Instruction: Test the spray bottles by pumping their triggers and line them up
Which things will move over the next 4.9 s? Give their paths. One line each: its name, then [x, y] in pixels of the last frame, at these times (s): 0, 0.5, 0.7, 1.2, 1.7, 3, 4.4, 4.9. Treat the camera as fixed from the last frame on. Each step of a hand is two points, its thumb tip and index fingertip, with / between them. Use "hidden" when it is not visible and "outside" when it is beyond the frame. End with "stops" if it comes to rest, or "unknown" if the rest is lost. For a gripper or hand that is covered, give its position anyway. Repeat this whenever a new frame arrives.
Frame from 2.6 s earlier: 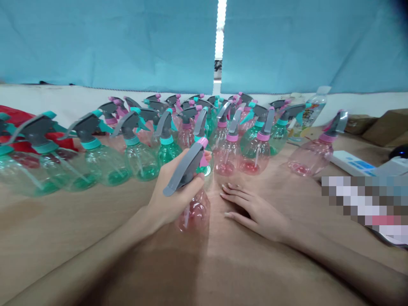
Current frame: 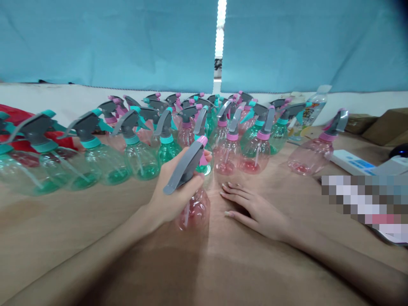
pink spray bottle with grey trigger head: [192, 197] [192, 198] [192, 198] [191, 200] hidden hidden [285, 148] [285, 148]
pink spray bottle with grey trigger head: [315, 150] [315, 150] [315, 150] [315, 150] [315, 150] [315, 150] [315, 147] [361, 141]
left hand: [199, 175]/[211, 150] [200, 175]/[211, 152] [200, 175]/[211, 152] [201, 178]/[208, 169] unknown

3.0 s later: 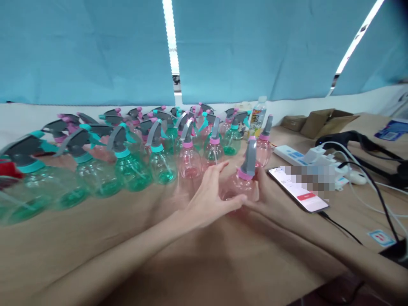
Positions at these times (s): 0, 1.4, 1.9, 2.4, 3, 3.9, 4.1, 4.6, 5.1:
pink spray bottle with grey trigger head: [262, 149] [260, 148] [281, 141] [205, 198] [139, 207] [140, 204] [140, 204] [135, 208] [133, 209]
left hand: [245, 198]/[229, 164] [236, 188]/[239, 183] [247, 180]/[246, 175] [221, 184]/[210, 152] [148, 180]/[152, 163] [147, 183]/[151, 165] [148, 183]/[151, 162] [143, 186]/[146, 169] [143, 188]/[148, 171]

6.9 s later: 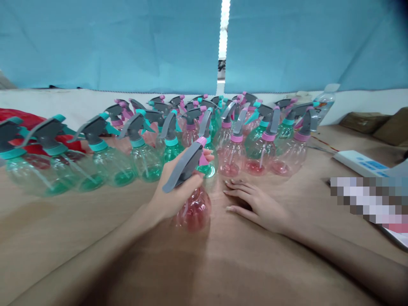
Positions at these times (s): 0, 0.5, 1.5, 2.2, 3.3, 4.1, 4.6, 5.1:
left hand: [202, 176]/[212, 154] [203, 175]/[210, 159] [201, 176]/[206, 159] [201, 175]/[209, 153] [202, 175]/[209, 157] [198, 178]/[205, 169] [201, 177]/[207, 168] [200, 175]/[209, 158]

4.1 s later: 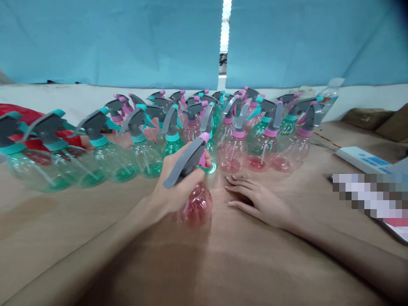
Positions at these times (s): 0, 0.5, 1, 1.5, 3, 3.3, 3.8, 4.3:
left hand: [200, 173]/[208, 164] [203, 172]/[209, 163] [202, 170]/[211, 153] [204, 170]/[211, 152] [202, 170]/[205, 165] [203, 166]/[207, 154] [205, 163]/[208, 148] [205, 163]/[207, 149]

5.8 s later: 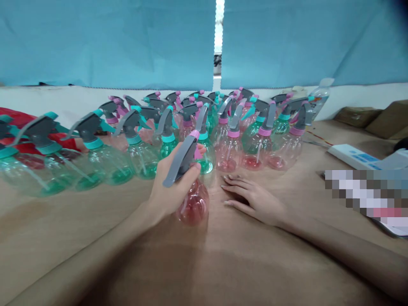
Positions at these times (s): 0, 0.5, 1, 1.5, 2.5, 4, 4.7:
pink spray bottle with grey trigger head: [191, 193] [192, 195] [210, 215] [270, 210] hidden [313, 150] [313, 150]
left hand: [201, 164]/[205, 149] [200, 167]/[204, 157] [227, 179]/[220, 159] [282, 229]/[264, 161] [294, 197]/[298, 182] [192, 205]/[201, 204] [54, 219]/[61, 214]
right hand: [228, 205]/[221, 189] [221, 219]/[214, 190] [195, 265]/[203, 191] [265, 247]/[260, 201] unknown

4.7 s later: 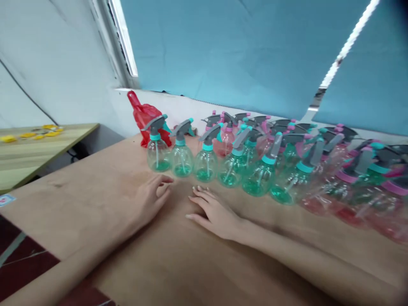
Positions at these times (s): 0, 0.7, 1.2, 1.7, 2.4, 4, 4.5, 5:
green spray bottle with grey trigger head: [158, 150] [158, 151] [187, 173] [236, 210] [349, 242] [351, 228] [335, 224] [342, 223]
left hand: [171, 186]/[172, 184] [167, 152]/[157, 142] unknown
right hand: [189, 218]/[190, 197] [161, 201]/[159, 189] [165, 216]/[172, 188] [224, 251]/[230, 194] [336, 294]/[316, 206] [330, 267]/[308, 219] [327, 253]/[307, 219] [327, 253]/[307, 219]

